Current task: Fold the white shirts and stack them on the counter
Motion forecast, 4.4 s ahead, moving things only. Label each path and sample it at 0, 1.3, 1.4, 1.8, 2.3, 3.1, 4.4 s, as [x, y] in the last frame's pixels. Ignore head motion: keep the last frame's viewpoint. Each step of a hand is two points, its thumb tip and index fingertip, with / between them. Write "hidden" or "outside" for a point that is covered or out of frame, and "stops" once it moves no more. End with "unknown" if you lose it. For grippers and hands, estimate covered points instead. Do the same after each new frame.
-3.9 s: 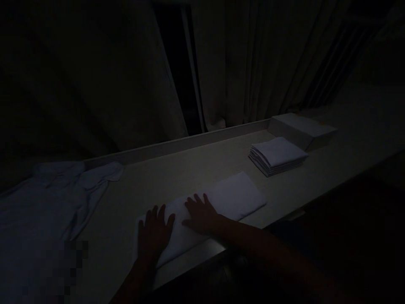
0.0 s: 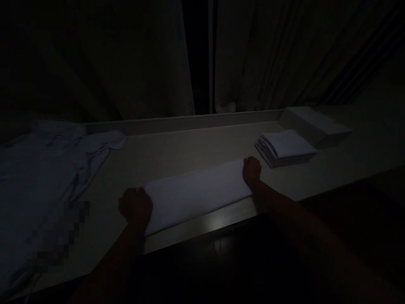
white folded shirt: [197, 194] [195, 193] [196, 195] [196, 203] stops
left hand: [142, 190]/[135, 192] [143, 187]/[136, 192] [143, 186]/[129, 188] [206, 204]/[208, 189] [206, 207]/[207, 190] [217, 206]/[213, 189] [176, 225]/[180, 207]
right hand: [247, 159]/[247, 160] [246, 160]/[247, 162] [246, 159]/[247, 161] [210, 195]/[206, 183] [231, 186]/[233, 173] [238, 182]/[246, 170] [176, 223]/[180, 199]

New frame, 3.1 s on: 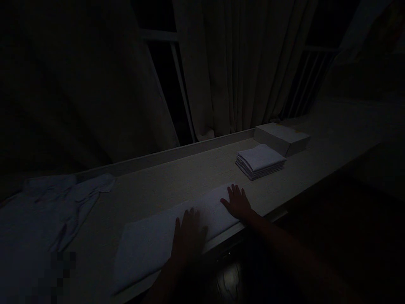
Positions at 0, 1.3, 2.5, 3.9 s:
left hand: [204, 229]/[199, 213] [166, 259]/[169, 238] [154, 278]/[134, 263] [163, 269]/[158, 249]
right hand: [222, 201]/[229, 188] [164, 254]/[168, 229] [215, 220]/[214, 206] [211, 226]/[209, 208]

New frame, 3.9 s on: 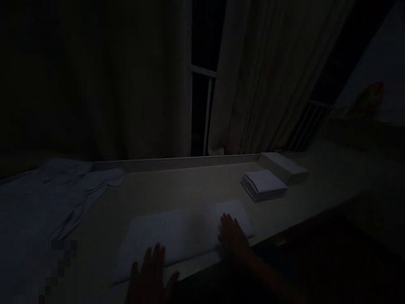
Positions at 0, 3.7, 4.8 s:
white folded shirt: [187, 235] [187, 235] [200, 232]
right hand: [220, 237]/[220, 219] [259, 243]/[252, 235] [249, 219]/[252, 217]

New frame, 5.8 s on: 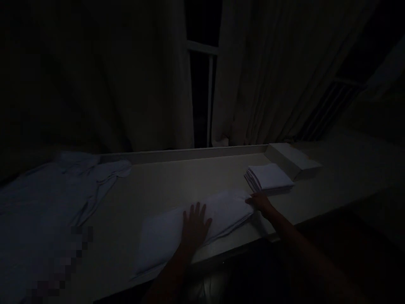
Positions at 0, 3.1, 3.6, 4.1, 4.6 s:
white folded shirt: [201, 226] [178, 230] [176, 229] [173, 238] [176, 243]
left hand: [211, 220]/[207, 206] [169, 255]/[157, 234] [156, 227]/[154, 233] [144, 243]/[146, 252] [145, 255]/[147, 264]
right hand: [249, 201]/[250, 202] [212, 234]/[206, 223] [209, 234]/[205, 221] [207, 236]/[205, 220] [208, 230]/[208, 225]

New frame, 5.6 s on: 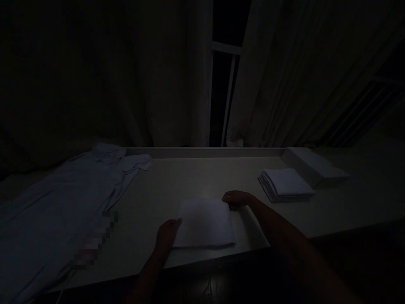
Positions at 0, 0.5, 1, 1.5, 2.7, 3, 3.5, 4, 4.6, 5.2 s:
left hand: [182, 219]/[180, 226] [181, 220]/[179, 226] [214, 214]/[218, 207] [225, 213]/[226, 199] [195, 223]/[184, 208] [200, 234]/[197, 214] [200, 233]/[196, 215] [199, 234]/[196, 215] [201, 219]/[198, 206] [199, 222]/[197, 207]
right hand: [223, 201]/[225, 204] [223, 197]/[226, 199] [217, 231]/[221, 214] [219, 243]/[225, 222] [214, 212]/[219, 200] [210, 214]/[216, 200] [202, 218]/[206, 203] [207, 214]/[213, 200] [211, 213]/[216, 198] [210, 215]/[214, 200]

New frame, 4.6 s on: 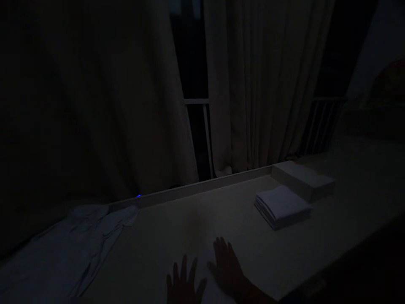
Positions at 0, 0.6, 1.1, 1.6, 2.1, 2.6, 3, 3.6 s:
left hand: [200, 278]/[195, 258] [199, 283]/[193, 262] [200, 286]/[189, 262] outside/[189, 280] outside outside outside outside
right hand: [211, 265]/[213, 243] [211, 268]/[212, 245] [210, 266]/[214, 244] outside/[222, 296] outside outside outside outside

